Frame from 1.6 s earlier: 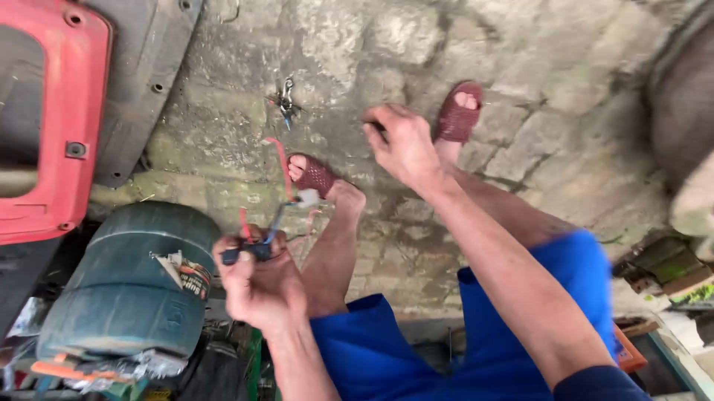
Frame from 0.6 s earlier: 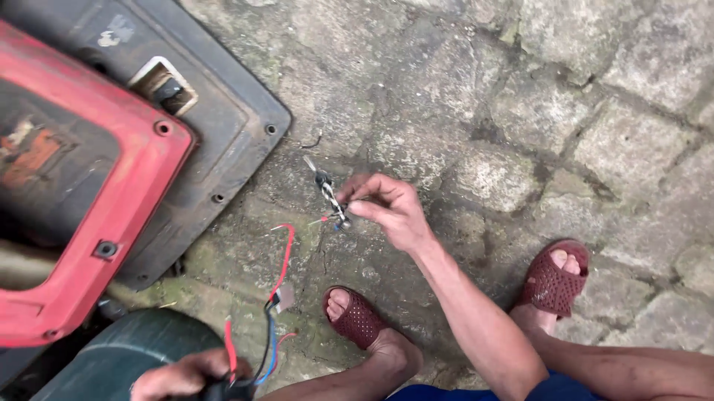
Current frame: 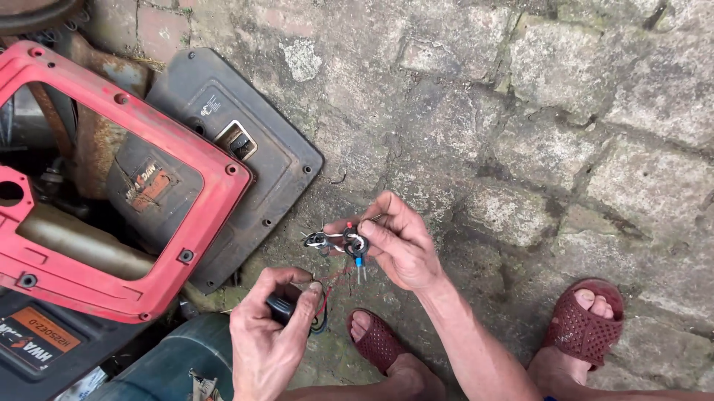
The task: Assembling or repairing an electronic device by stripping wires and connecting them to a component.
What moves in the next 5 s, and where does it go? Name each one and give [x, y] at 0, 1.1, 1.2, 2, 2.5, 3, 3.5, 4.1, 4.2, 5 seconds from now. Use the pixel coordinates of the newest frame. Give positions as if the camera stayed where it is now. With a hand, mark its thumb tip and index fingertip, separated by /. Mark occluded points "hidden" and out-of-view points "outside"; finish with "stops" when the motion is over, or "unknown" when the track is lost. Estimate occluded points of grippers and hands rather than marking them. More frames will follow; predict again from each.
black trigger switch with wires: [286, 311] [287, 306] [280, 301] [295, 299] [282, 298] [277, 298] [274, 313] [277, 313] [278, 313] [282, 308]
bundle of wire-wound ferrite rings: [338, 241] [329, 250] [322, 245] [311, 234] [306, 238] [291, 253] [289, 255] [290, 255] [291, 255] [303, 253]
left hand: [317, 289]/[311, 290] [315, 289]/[303, 257] [307, 285]/[285, 249] [317, 284]/[316, 276] [311, 283]/[307, 275] [302, 283]/[307, 277] [295, 289]/[290, 286] [297, 288]/[297, 287] stops
right hand: [365, 228]/[370, 225] [350, 225]/[346, 221] [348, 227]/[344, 222] [335, 235]/[335, 236] [325, 248]/[324, 246] [319, 265]/[307, 254] [328, 269]/[333, 251] [308, 278]/[303, 264] [308, 276]/[305, 260] [319, 265]/[319, 254]

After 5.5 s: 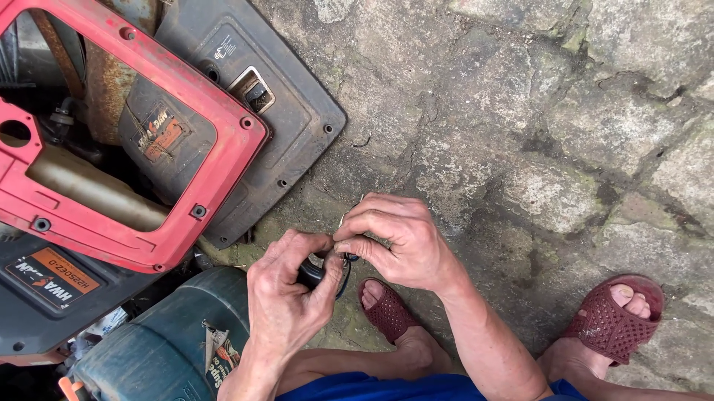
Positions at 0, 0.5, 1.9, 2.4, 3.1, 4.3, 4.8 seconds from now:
black trigger switch with wires: [312, 274] [286, 272] [271, 274] [277, 276] [275, 271] [282, 272] [289, 263]
bundle of wire-wound ferrite rings: [344, 245] [329, 226] [319, 222] [332, 233] [326, 223] [323, 234] [368, 218]
left hand: [336, 251]/[332, 249] [324, 243]/[322, 239] [305, 241]/[299, 241] [306, 245]/[300, 239] [299, 240]/[297, 245] [311, 242]/[304, 233] [290, 239]/[300, 222]
right hand: [333, 247]/[339, 235] [335, 250]/[324, 215] [351, 214]/[334, 196] [317, 247]/[305, 224] [347, 226]/[341, 238] [316, 242]/[300, 209] [352, 222]/[343, 215]

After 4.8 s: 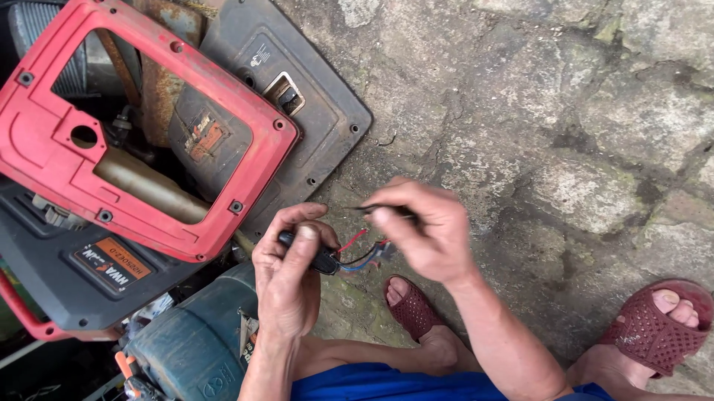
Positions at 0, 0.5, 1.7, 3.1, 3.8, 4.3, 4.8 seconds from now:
black trigger switch with wires: [311, 253] [296, 248] [311, 237] [321, 237] stops
bundle of wire-wound ferrite rings: [385, 212] [353, 257] [379, 245] hidden hidden hidden hidden
left hand: [312, 230]/[322, 216] [300, 276]/[289, 241] [328, 253]/[318, 232] [331, 250]/[331, 223] [332, 252]/[332, 225] [331, 252]/[330, 225] [334, 246]/[333, 228]
right hand: [370, 215]/[362, 208] [345, 256]/[345, 247] [360, 239]/[368, 242] [364, 243]/[363, 247] [360, 242]/[362, 250] [359, 239]/[360, 246] [360, 239]/[357, 237]

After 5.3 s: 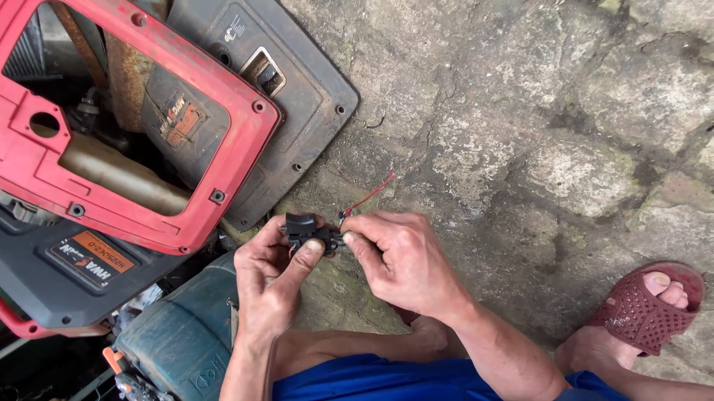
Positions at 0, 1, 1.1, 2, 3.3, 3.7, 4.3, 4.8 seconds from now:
black trigger switch with wires: [309, 232] [292, 248] [291, 260] [283, 265] [297, 261] [297, 266] [235, 274] [282, 270]
bundle of wire-wound ferrite rings: hidden [335, 280] [331, 287] [321, 298] [338, 284] [335, 295] [381, 252] [412, 224]
left hand: [320, 244]/[319, 227] [312, 234]/[304, 252] [300, 227]/[301, 256] [283, 231]/[284, 260] [282, 221]/[290, 253] [281, 231]/[287, 263] [199, 237]/[233, 255] [266, 279]/[286, 261]
right hand: [345, 235]/[343, 235] [328, 256]/[318, 261] [324, 265]/[307, 274] [312, 284]/[296, 290] [329, 242]/[329, 233] [321, 242]/[315, 249] [358, 206]/[350, 207] [404, 174]/[398, 165]

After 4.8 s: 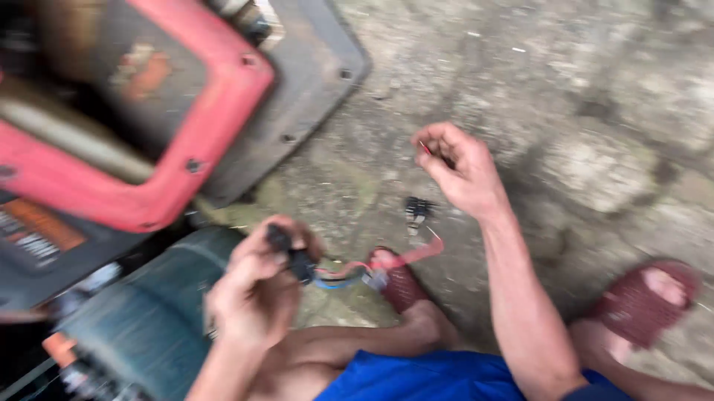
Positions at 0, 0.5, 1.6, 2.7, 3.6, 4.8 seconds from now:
black trigger switch with wires: [292, 254] [286, 250] [281, 237] [288, 246] [323, 262] outside
bundle of wire-wound ferrite rings: [417, 212] [417, 212] [417, 212] [417, 212] [417, 212] outside
left hand: [275, 265]/[295, 244] [272, 258]/[293, 236] [263, 244]/[281, 228] [285, 254]/[294, 233] [329, 274]/[335, 244] outside
right hand: [421, 154]/[415, 144] [299, 279]/[288, 268] [308, 252]/[296, 244] [401, 93]/[400, 89] [425, 190]/[422, 179] outside

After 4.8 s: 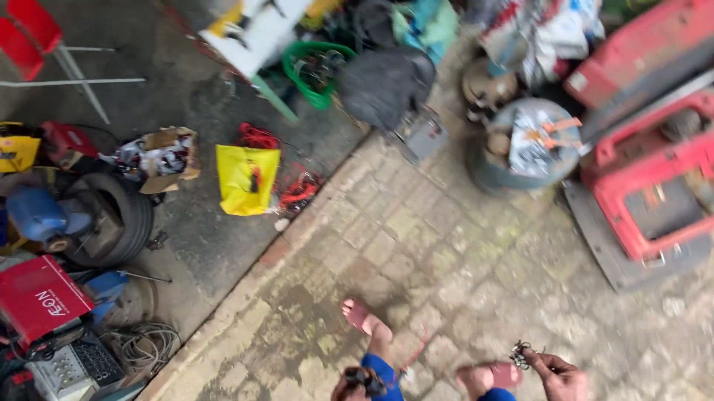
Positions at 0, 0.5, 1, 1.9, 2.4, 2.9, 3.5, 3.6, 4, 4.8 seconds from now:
black trigger switch with wires: [363, 381] hidden hidden outside outside outside outside outside outside outside
bundle of wire-wound ferrite rings: [521, 355] [274, 257] [224, 183] [84, 47] outside outside outside hidden hidden hidden
right hand: [526, 356]/[529, 364] [286, 254]/[299, 258] [235, 185]/[247, 189] [102, 55]/[112, 62] outside outside outside outside outside outside

